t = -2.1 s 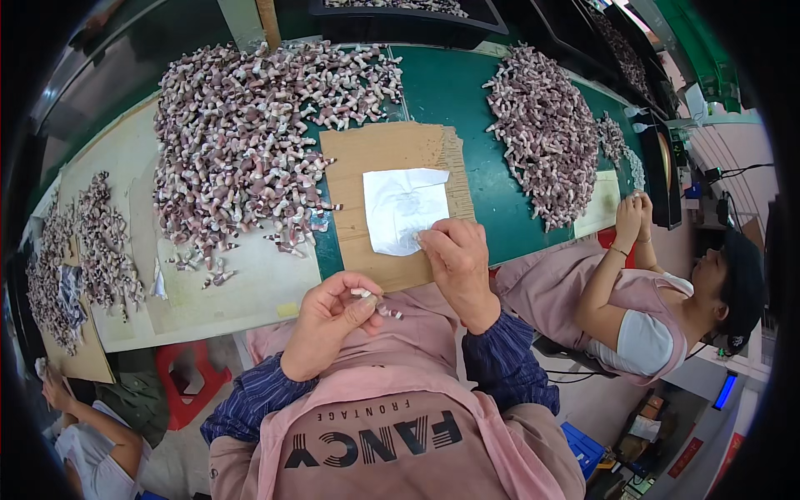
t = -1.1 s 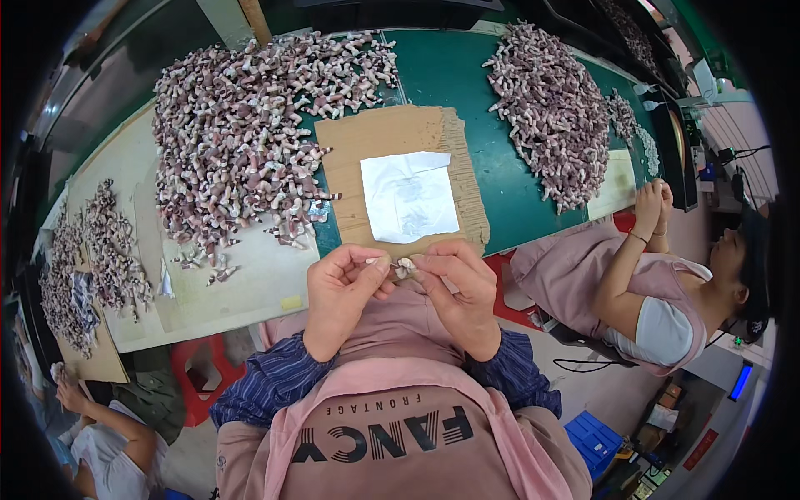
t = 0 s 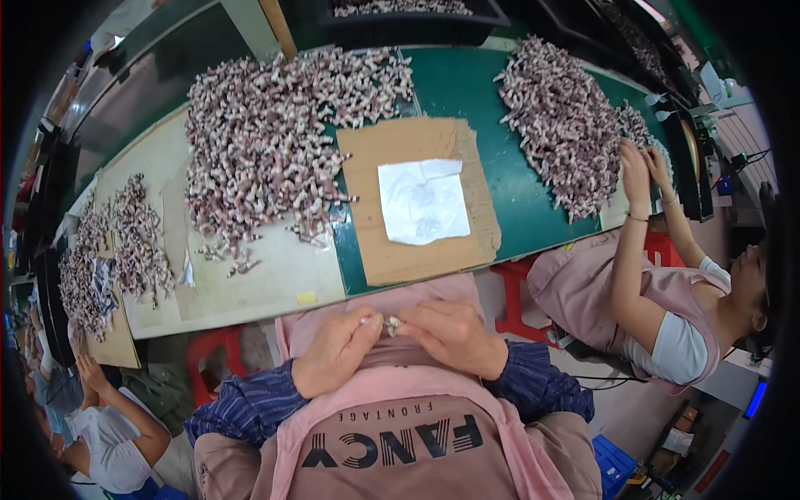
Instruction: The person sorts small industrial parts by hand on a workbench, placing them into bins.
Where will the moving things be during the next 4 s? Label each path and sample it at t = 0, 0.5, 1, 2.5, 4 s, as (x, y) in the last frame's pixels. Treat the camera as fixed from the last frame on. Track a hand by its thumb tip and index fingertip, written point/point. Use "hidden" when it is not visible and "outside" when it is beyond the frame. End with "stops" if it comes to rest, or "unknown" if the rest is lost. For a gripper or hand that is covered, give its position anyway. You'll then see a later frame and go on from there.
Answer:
mauve and white toy figurine: (381, 322) (362, 297) hidden hidden hidden
small white figurine limb: (395, 322) (371, 297) hidden hidden hidden
mauve and white toy figurine: (211, 252) (211, 252) (211, 252) (201, 268) (361, 264)
left hand: (375, 319)/(373, 337) (353, 294)/(358, 307) (156, 257)/(152, 253) (207, 266)/(204, 262) (359, 262)/(363, 256)
right hand: (402, 332)/(403, 319) (379, 307)/(378, 296) (366, 317)/(359, 307) (410, 59)/(394, 52) (458, 233)/(459, 222)

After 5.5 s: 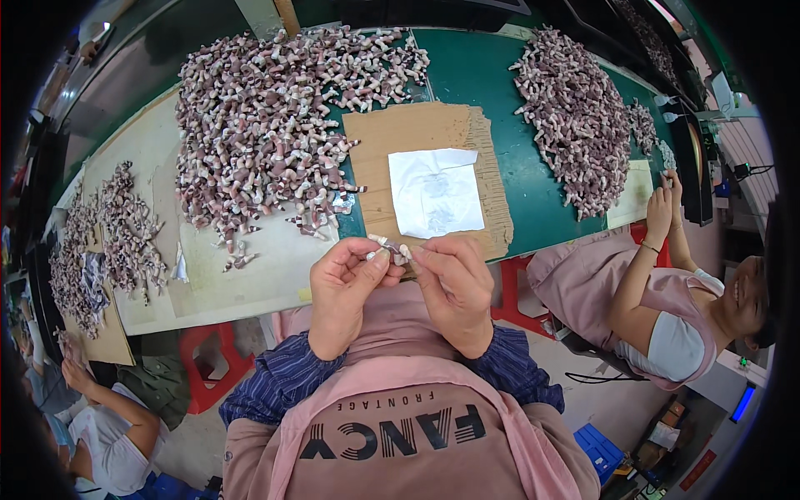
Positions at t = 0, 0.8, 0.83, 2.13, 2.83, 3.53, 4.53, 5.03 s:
mauve and white toy figurine: (389, 249) (355, 294) (352, 289) hidden hidden hidden hidden hidden
small white figurine limb: (405, 251) (370, 296) (365, 292) hidden hidden hidden hidden hidden
mauve and white toy figurine: (240, 261) (240, 261) (240, 261) (245, 261) (317, 274) (377, 265) (389, 259) (382, 299)
small white figurine limb: hidden hidden hidden hidden (458, 181) (443, 222) (406, 261) (396, 299)
left hand: (378, 254)/(383, 247) (361, 285)/(361, 289) (351, 282)/(352, 283) (255, 271)/(237, 259) (313, 268)/(316, 256) (363, 263)/(368, 256) (379, 264)/(380, 256) (381, 297)/(382, 304)
right hand: (417, 262)/(420, 253) (388, 297)/(387, 287) (385, 294)/(382, 283) (423, 84)/(428, 77) (464, 186)/(468, 172) (457, 228)/(452, 221) (414, 271)/(415, 260) (405, 308)/(403, 295)

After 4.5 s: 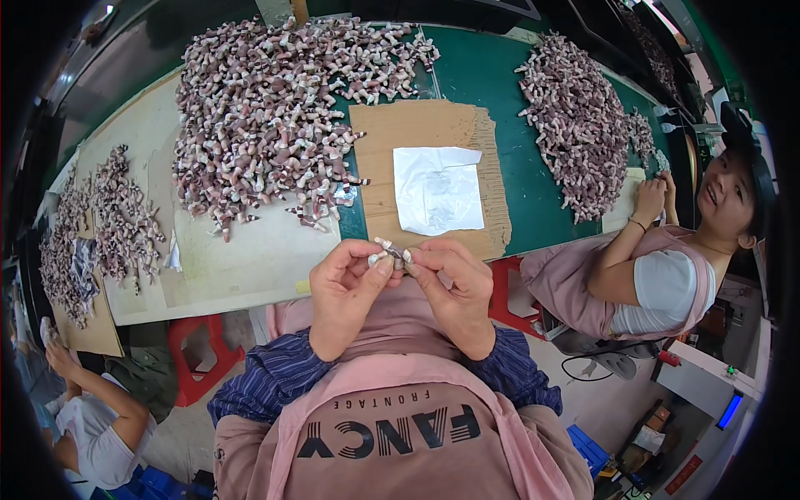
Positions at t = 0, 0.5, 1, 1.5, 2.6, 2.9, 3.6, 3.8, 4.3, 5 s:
mauve and white toy figurine: (391, 252) (382, 293) (265, 235) hidden hidden hidden hidden hidden hidden hidden
small white figurine limb: (408, 255) (396, 293) hidden hidden hidden hidden hidden hidden hidden hidden
mauve and white toy figurine: hidden hidden hidden hidden (229, 248) (231, 247) (365, 262) (385, 264) (400, 262) (398, 269)
small white figurine limb: hidden hidden hidden hidden (444, 74) (449, 74) (460, 211) (448, 215) (450, 231) (412, 268)
left hand: (380, 257)/(382, 250) (381, 291)/(381, 298) (247, 237)/(254, 241) (153, 212)/(145, 202) (232, 261)/(224, 241) (222, 248)/(228, 233) (350, 257)/(362, 245) (370, 260)/(382, 253) (386, 255)/(394, 257) (391, 265)/(391, 265)
right hand: (415, 266)/(417, 255) (404, 303)/(404, 289) (444, 146)/(441, 137) (441, 58)/(454, 60) (452, 76)/(454, 66) (456, 80)/(459, 72) (470, 214)/(473, 206) (461, 222)/(460, 214) (454, 242)/(455, 234) (420, 279)/(421, 267)

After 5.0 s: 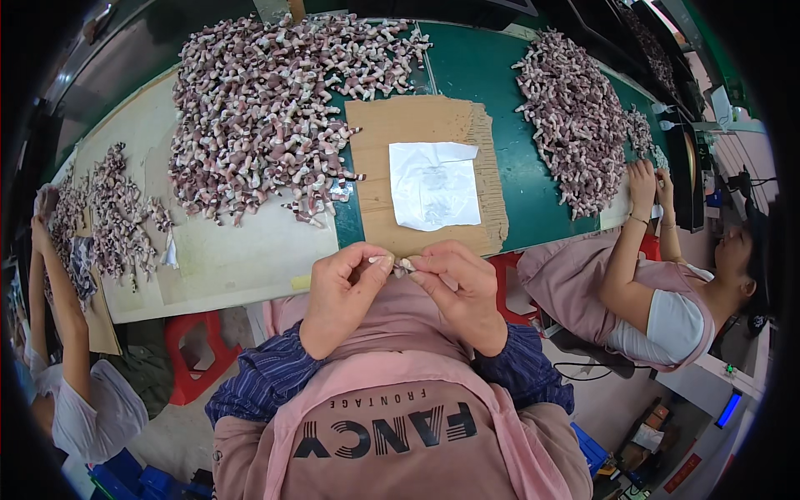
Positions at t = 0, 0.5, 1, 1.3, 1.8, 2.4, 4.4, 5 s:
mauve and white toy figurine: (394, 265) (388, 280) (375, 300) (297, 260) hidden hidden hidden hidden
small white figurine limb: (408, 264) (400, 280) (387, 300) hidden hidden hidden hidden hidden
mauve and white toy figurine: hidden hidden hidden hidden hidden (221, 228) (229, 243) (353, 261)
small white figurine limb: hidden hidden hidden hidden hidden (491, 92) (475, 221) (450, 217)
left hand: (387, 261)/(387, 261) (383, 278)/(383, 277) (374, 286)/(370, 310) (275, 253)/(277, 270) (162, 221)/(155, 216) (216, 240)/(209, 227) (233, 257)/(220, 241) (343, 251)/(358, 252)
right hand: (415, 275)/(417, 263) (409, 287)/(410, 279) (394, 304)/(396, 295) (407, 174)/(405, 165) (433, 59)/(444, 61) (494, 96)/(495, 95) (463, 229)/(467, 216) (460, 223)/(460, 213)

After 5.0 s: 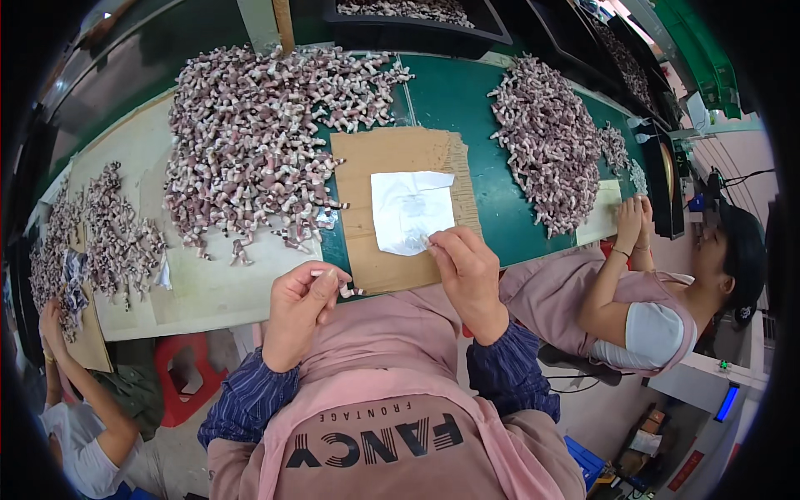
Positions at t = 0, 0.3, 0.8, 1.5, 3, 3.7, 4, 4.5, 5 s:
mauve and white toy figurine: (340, 285) (359, 281) (375, 280) (375, 283) hidden hidden hidden hidden hidden
small white figurine limb: (429, 241) (429, 237) (425, 238) (389, 279) hidden hidden hidden hidden hidden
left hand: (330, 276)/(344, 277) (344, 274)/(356, 274) (354, 271)/(370, 271) (364, 273)/(372, 283) (145, 261)/(142, 260) (175, 271)/(171, 260) (203, 256)/(198, 247) (149, 236)/(145, 222) (151, 214)/(151, 198)
right hand: (439, 247)/(438, 238) (438, 244)/(438, 237) (440, 245)/(434, 237) (407, 286)/(404, 275) (390, 118)/(380, 105) (438, 101)/(424, 85) (443, 100)/(437, 88) (458, 95)/(459, 89) (486, 121)/(483, 121)

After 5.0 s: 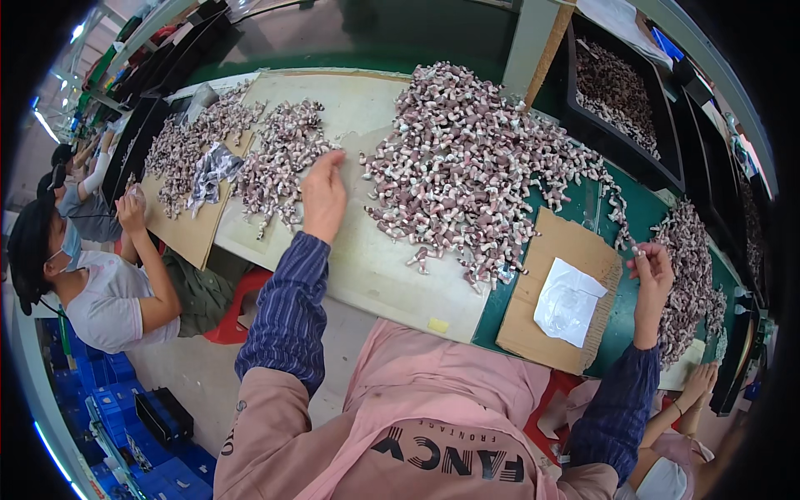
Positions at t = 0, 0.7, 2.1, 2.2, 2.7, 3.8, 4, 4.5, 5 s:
mauve and white toy figurine: (634, 249) (617, 296) (600, 225) (587, 217) hidden hidden hidden hidden hidden
mauve and white toy figurine: hidden (333, 157) (434, 270) (434, 269) (429, 292) (422, 293) (423, 292) (420, 286) (424, 285)
handful of small figurine parts: hidden hidden hidden hidden hidden (605, 106) (631, 117) (642, 219) (613, 203)
left hand: (338, 170)/(345, 157) (337, 166)/(339, 153) (431, 270)/(439, 257) (430, 270)/(438, 258) (432, 294)/(436, 285) (424, 294)/(427, 285) (424, 293)/(428, 285) (422, 286)/(425, 277) (425, 285)/(428, 273)
right hand: (641, 252)/(639, 251) (634, 295)/(625, 294) (603, 230)/(604, 218) (601, 221)/(596, 210) (610, 114)/(633, 106) (596, 94)/(594, 93) (631, 100)/(627, 97) (640, 204)/(640, 195) (611, 214)/(619, 186)

